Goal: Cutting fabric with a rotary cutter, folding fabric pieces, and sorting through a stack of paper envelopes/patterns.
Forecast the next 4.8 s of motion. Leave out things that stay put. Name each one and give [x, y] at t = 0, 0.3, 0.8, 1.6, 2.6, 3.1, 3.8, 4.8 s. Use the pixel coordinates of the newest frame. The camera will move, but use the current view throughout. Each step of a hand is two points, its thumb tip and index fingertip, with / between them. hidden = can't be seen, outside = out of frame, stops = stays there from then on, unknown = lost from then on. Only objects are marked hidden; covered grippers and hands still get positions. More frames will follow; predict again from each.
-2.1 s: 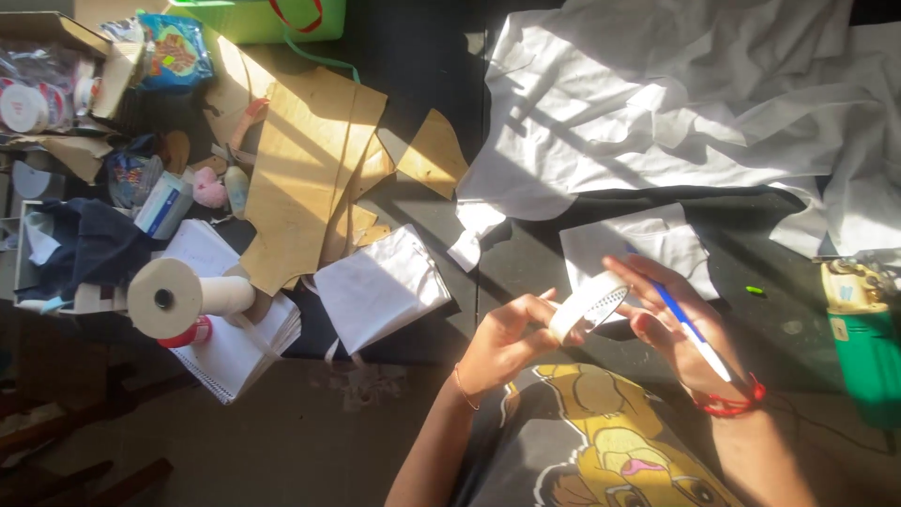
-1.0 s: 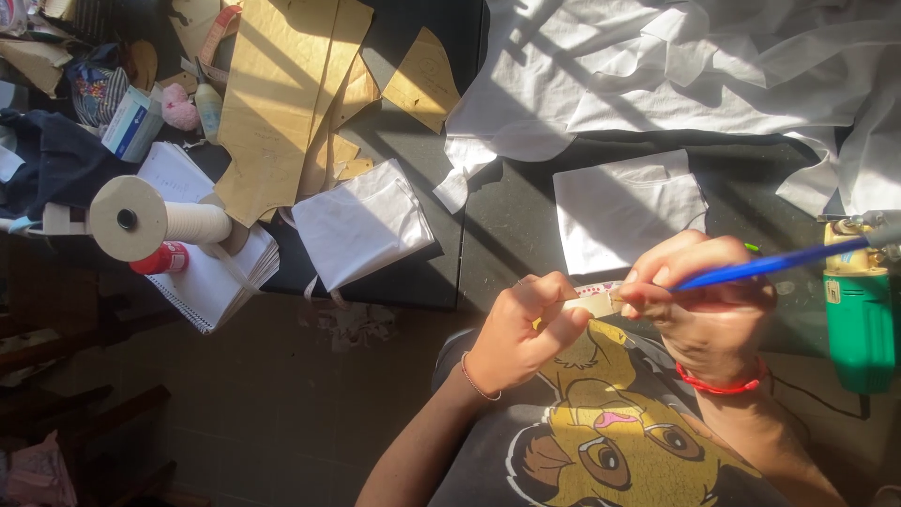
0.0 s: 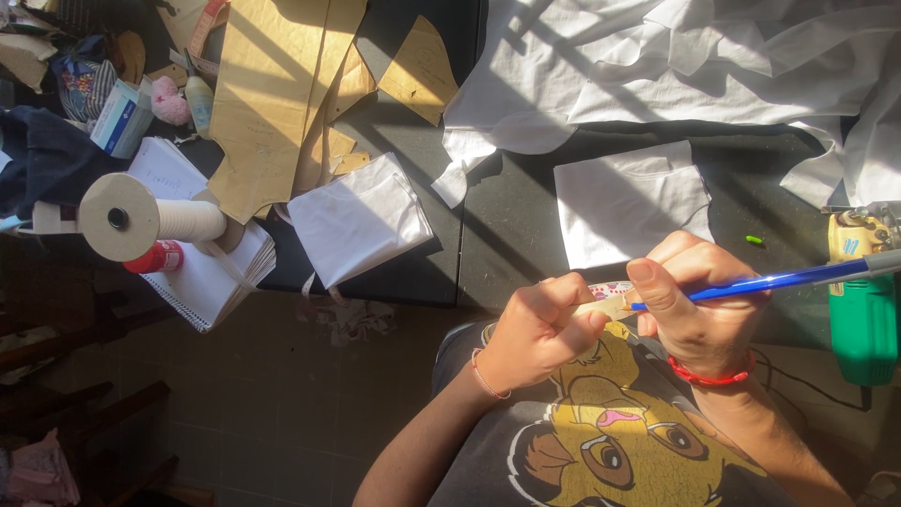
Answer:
masking tape roll: [605, 301] [605, 300] [571, 265] [545, 245] [536, 243] [537, 254] [538, 268] [569, 287]
blue and white pen: [771, 282] [771, 278] [726, 314] [653, 296] [617, 294] [618, 306] [665, 194] [699, 235]
left hand: [600, 317]/[579, 325] [599, 313]/[582, 324] [581, 288]/[560, 292] [573, 276]/[572, 276] [564, 259]/[562, 261] [541, 256]/[543, 242] [524, 261]/[540, 231] [564, 274]/[574, 243]
right hand: [636, 266]/[661, 298] [634, 259]/[657, 296] [644, 239]/[613, 218] [595, 246]/[592, 250] [575, 239]/[577, 248] [575, 240]/[574, 255] [652, 175]/[676, 178] [592, 223]/[603, 269]

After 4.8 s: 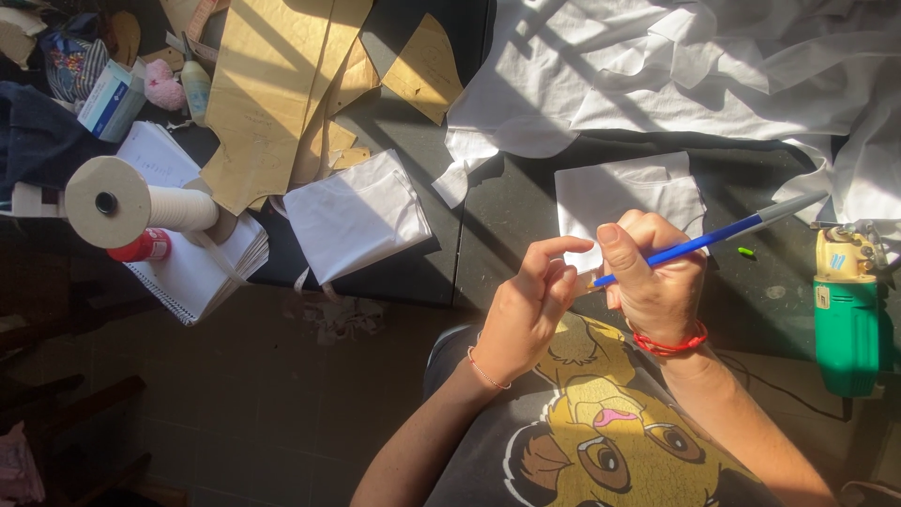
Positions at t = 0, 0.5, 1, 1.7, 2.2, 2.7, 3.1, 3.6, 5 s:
masking tape roll: [577, 286] [585, 283] [582, 282] [582, 280] [548, 252] [515, 263] [307, 264] [243, 253] [249, 258]
blue and white pen: [711, 238] [722, 240] [714, 232] [716, 227] [634, 303] [570, 305] [471, 299] [353, 240] [673, 236]
stack of white fabric pieces: [628, 201] [628, 201] [628, 201] [628, 201] [628, 201] [628, 201] [628, 201] [628, 201] [479, 237]
left hand: [573, 273]/[584, 243] [573, 274]/[583, 244] [569, 271]/[582, 240] [572, 271]/[583, 240] [533, 265]/[547, 216] [506, 270]/[513, 245] [297, 273]/[305, 267] [254, 256]/[241, 238] [440, 239]/[438, 232]
right hand: [605, 222]/[613, 269] [621, 219]/[622, 265] [617, 213]/[618, 259] [618, 210]/[620, 256] [571, 245]/[565, 234] [528, 254]/[529, 256] [423, 258]/[427, 259] [355, 186]/[358, 193] [653, 283]/[659, 279]

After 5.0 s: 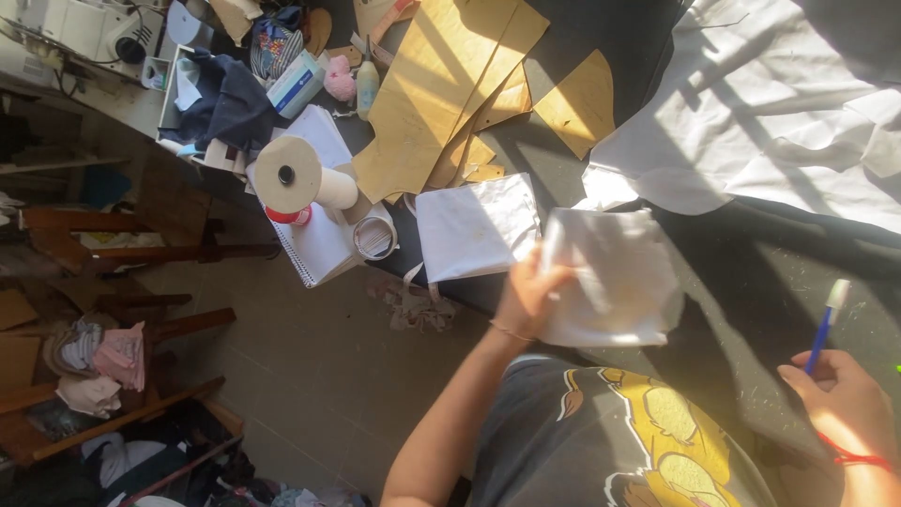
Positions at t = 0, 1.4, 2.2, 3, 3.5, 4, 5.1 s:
stack of white fabric pieces: [608, 277] [394, 320] hidden hidden hidden hidden hidden
large tan paper pattern: [441, 92] [395, 181] outside outside outside outside outside
small tan paper pattern: [579, 106] [570, 158] outside outside outside outside outside
triangle-patterned tote bag: hidden hidden outside outside [504, 501] outside outside
left hand: [570, 271]/[567, 263] [341, 321]/[342, 302] outside outside outside outside outside
right hand: [785, 370]/[794, 368] [564, 175]/[572, 150] outside outside unknown

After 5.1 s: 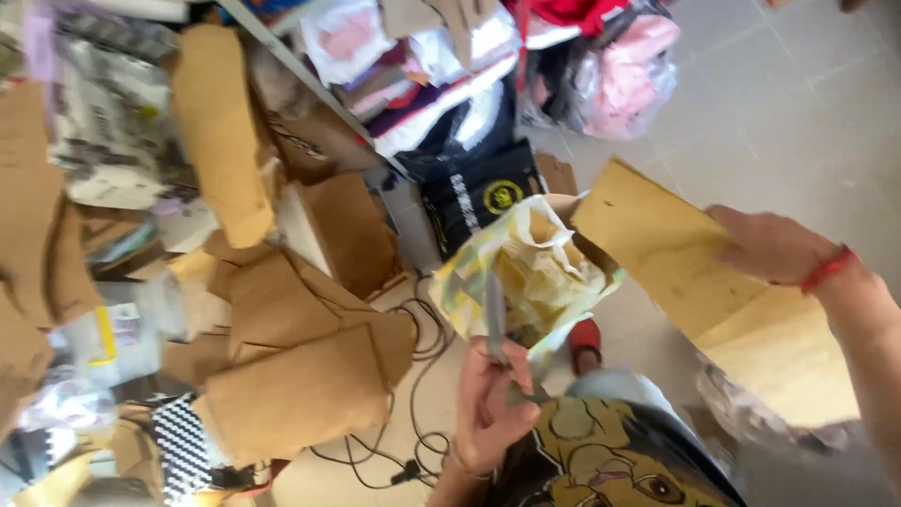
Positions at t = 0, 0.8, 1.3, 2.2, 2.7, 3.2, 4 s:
large tan paper pattern: [711, 289] [730, 282] [754, 308] [755, 339] [718, 346] [688, 309] [630, 337]
small tan paper pattern: [693, 279] [723, 291] [756, 315] [753, 343] [706, 345] hidden hidden
triangle-patterned tote bag: [524, 276] [564, 319] [572, 328] [544, 335] [552, 345] [569, 351] [560, 354]
left hand: [538, 406]/[519, 359] [620, 495]/[602, 455] outside/[598, 471] outside/[600, 488] outside outside outside
right hand: [727, 253]/[710, 237] [732, 262]/[734, 249] [775, 287]/[769, 266] [764, 309]/[751, 283] [714, 303]/[702, 303] [584, 265]/[566, 252] [623, 334]/[590, 332]

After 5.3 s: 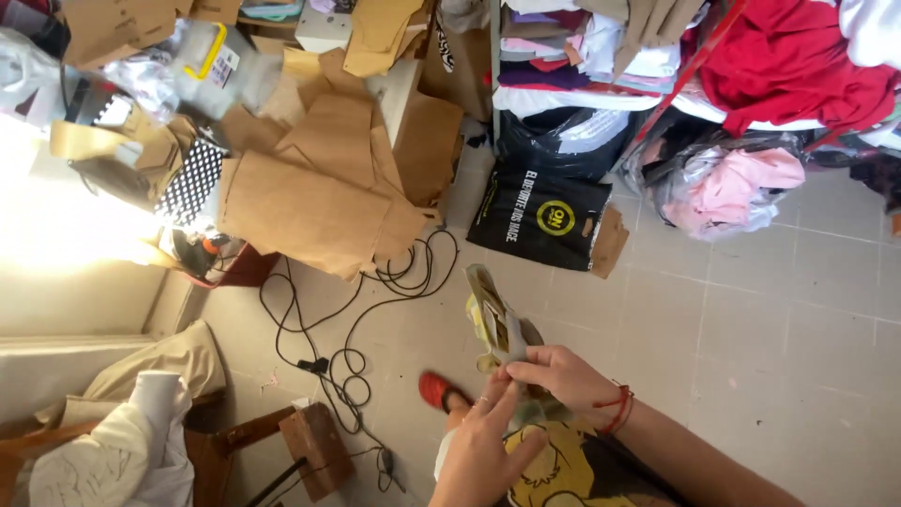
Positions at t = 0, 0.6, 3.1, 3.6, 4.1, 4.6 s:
triangle-patterned tote bag: [504, 338] [446, 362] hidden outside outside hidden
left hand: [542, 432]/[520, 379] [307, 465]/[323, 476] unknown
right hand: [508, 366]/[495, 377] [375, 421]/[396, 414] unknown

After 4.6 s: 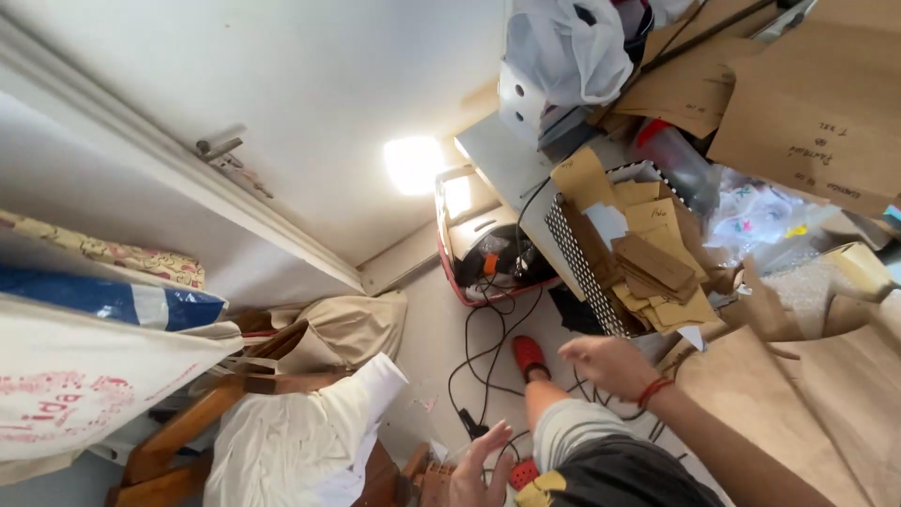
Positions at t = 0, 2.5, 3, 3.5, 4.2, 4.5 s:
long black rod: [690, 45] outside outside [734, 10] [872, 37] [872, 37]
left hand: [509, 451]/[505, 423] outside [700, 5]/[699, 21] [627, 100]/[613, 99] [849, 309]/[886, 276] outside

